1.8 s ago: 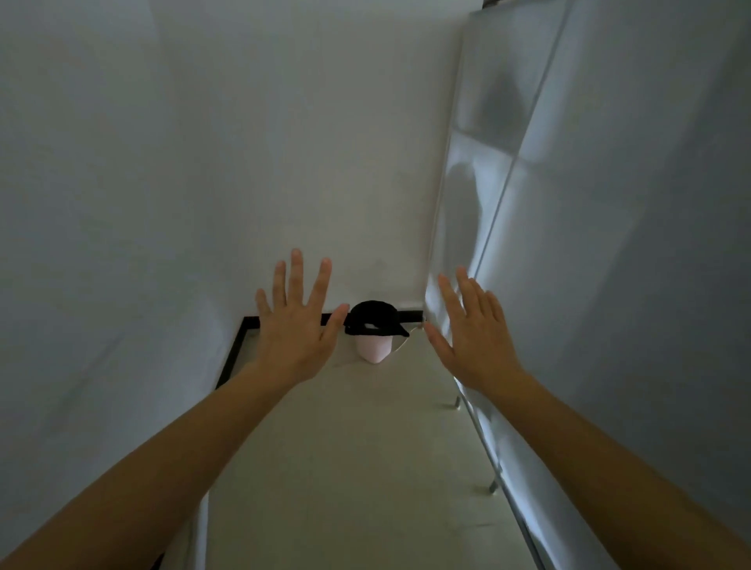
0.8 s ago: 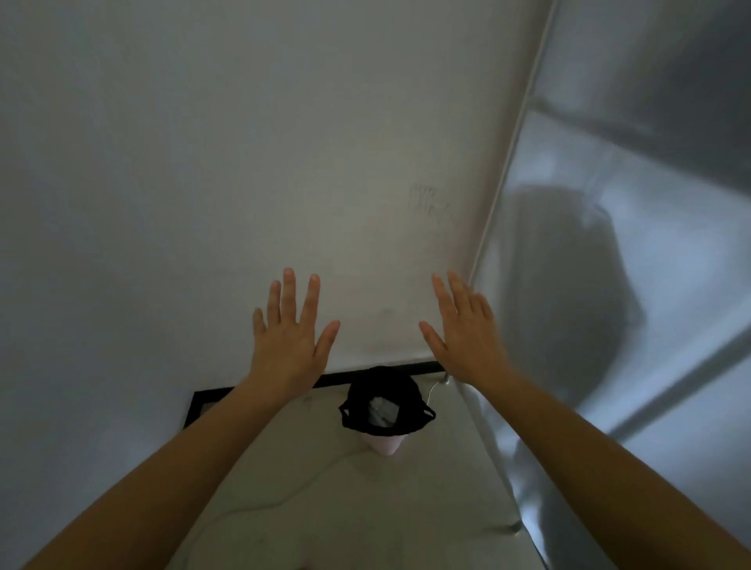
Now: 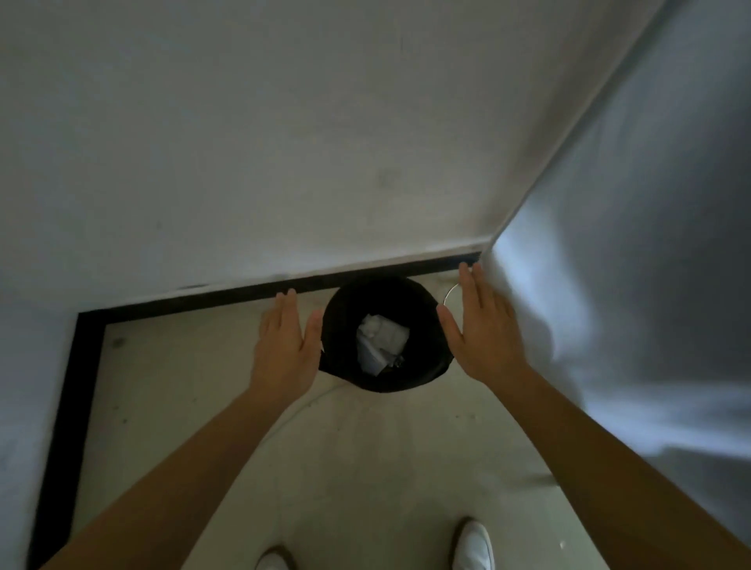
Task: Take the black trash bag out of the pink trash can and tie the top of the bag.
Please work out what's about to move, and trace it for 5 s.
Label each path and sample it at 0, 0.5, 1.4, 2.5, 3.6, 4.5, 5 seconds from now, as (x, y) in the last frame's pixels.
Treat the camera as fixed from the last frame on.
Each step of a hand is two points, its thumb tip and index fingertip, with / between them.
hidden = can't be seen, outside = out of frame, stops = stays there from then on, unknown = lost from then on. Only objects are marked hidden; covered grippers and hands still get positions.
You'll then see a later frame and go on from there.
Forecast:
black trash bag: (385, 333) (384, 335) (385, 309) (357, 308) (362, 311) (342, 317) (223, 315)
left hand: (314, 314)/(289, 290) (325, 337)/(334, 342) (333, 297)/(338, 306) (281, 298)/(275, 304) (336, 292)/(342, 302) (258, 256)/(267, 261) (44, 287)/(45, 298)
right hand: (442, 304)/(466, 265) (433, 341)/(466, 344) (427, 295)/(443, 271) (405, 312)/(411, 313) (404, 308)/(408, 311) (394, 242)/(380, 226) (243, 240)/(226, 241)

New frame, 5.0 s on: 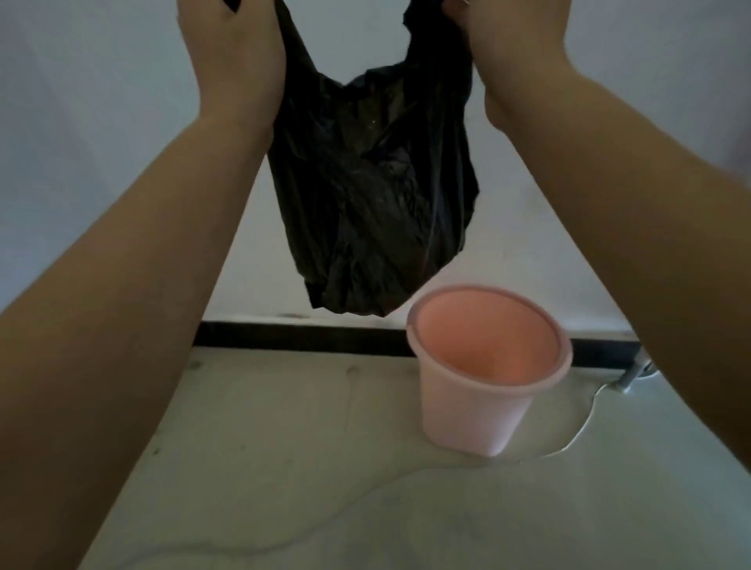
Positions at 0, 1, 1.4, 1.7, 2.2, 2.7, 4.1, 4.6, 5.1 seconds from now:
black trash bag: (373, 194) (272, 430) (331, 425) (336, 428) (338, 441) (337, 454) (334, 443) (342, 443) (347, 450)
left hand: outside/(254, 9) (220, 349)/(227, 349) (288, 335)/(281, 341) (290, 337)/(287, 339) (301, 354)/(314, 356) (332, 366)/(349, 376) (318, 386)/(319, 379) (318, 371)/(313, 360) (307, 378)/(328, 383)
right hand: (465, 15)/(442, 23) (303, 363)/(308, 368) (353, 354)/(361, 359) (344, 394)/(359, 362) (371, 367)/(368, 372) (351, 403)/(362, 397) (357, 382)/(351, 386) (358, 403)/(348, 410) (385, 368)/(373, 388)

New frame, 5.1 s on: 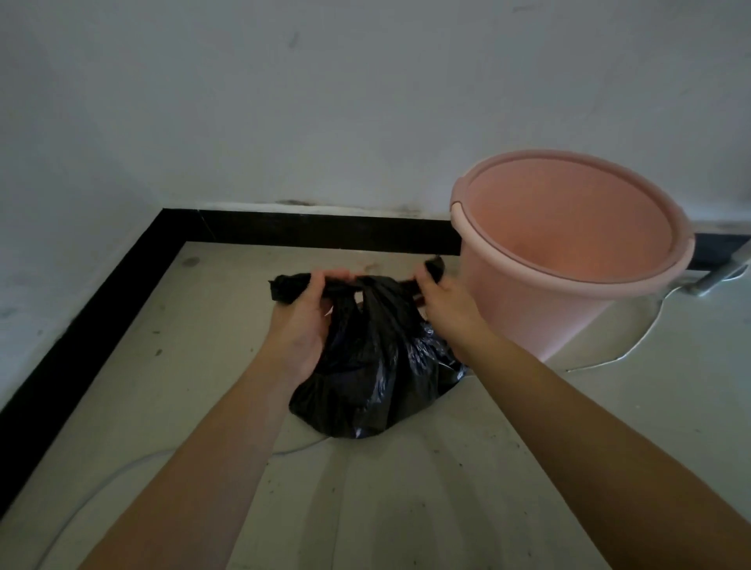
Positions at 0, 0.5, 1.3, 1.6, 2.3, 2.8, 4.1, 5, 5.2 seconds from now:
black trash bag: (373, 358) (375, 354) (371, 327) (369, 350) (371, 360) (383, 339) (381, 405) (375, 381) (365, 364)
left hand: (319, 272)/(347, 278) (273, 304)/(291, 332) (333, 268)/(332, 274) (340, 315)/(339, 330) (354, 341)/(350, 341) (296, 294)/(324, 301) (359, 319)/(368, 337) (337, 305)/(338, 327) (355, 332)/(315, 332)
right hand: (422, 260)/(404, 286) (465, 313)/(457, 325) (413, 288)/(414, 294) (393, 325)/(404, 325) (395, 345)/(397, 335) (450, 291)/(433, 310) (367, 340)/(371, 331) (434, 289)/(431, 298) (424, 312)/(419, 320)

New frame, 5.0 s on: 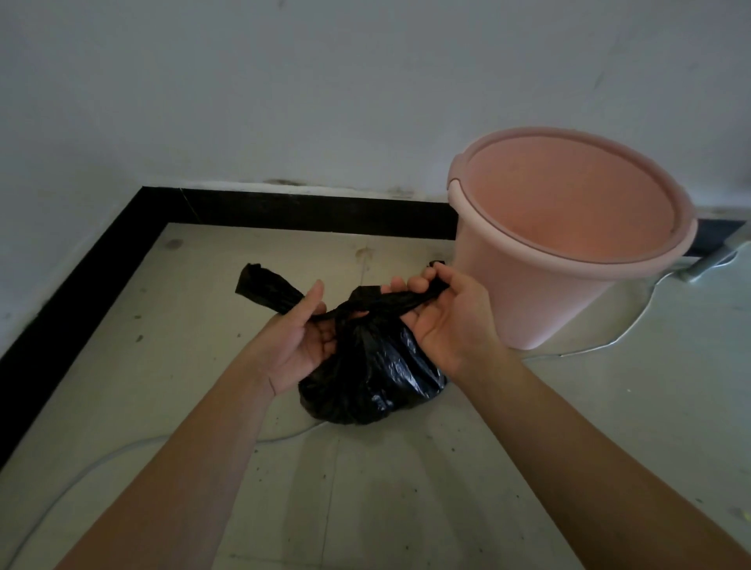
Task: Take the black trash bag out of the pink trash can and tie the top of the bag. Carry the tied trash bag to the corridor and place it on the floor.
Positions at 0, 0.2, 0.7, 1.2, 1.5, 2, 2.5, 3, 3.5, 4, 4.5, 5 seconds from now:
black trash bag: (370, 364) (358, 348) (381, 353) (383, 391) (381, 387) (378, 384) (378, 382) (390, 379) (378, 366) (356, 333) hidden hidden
left hand: (329, 286)/(331, 309) (348, 314)/(306, 314) (350, 329)/(322, 306) (341, 321)/(337, 318) (345, 320)/(355, 304) (353, 315)/(344, 295) (354, 313)/(343, 301) (352, 329)/(326, 328) (347, 328)/(334, 311) (268, 268)/(254, 254) unknown
right hand: (432, 269)/(428, 278) (421, 294)/(416, 302) (375, 333)/(355, 276) (372, 347)/(369, 337) (375, 346)/(373, 337) (392, 311)/(386, 306) (398, 303)/(410, 303) (421, 342)/(453, 323) (413, 329)/(416, 321) (417, 259)/(449, 230) unknown

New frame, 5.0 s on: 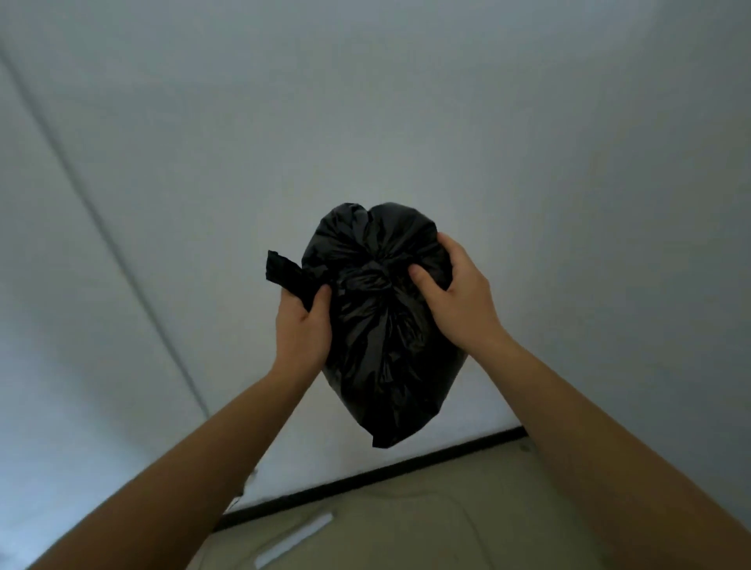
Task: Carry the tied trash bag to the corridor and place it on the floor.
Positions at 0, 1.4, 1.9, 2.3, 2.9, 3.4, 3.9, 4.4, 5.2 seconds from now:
black trash bag: (381, 320) hidden hidden outside outside outside outside outside hidden

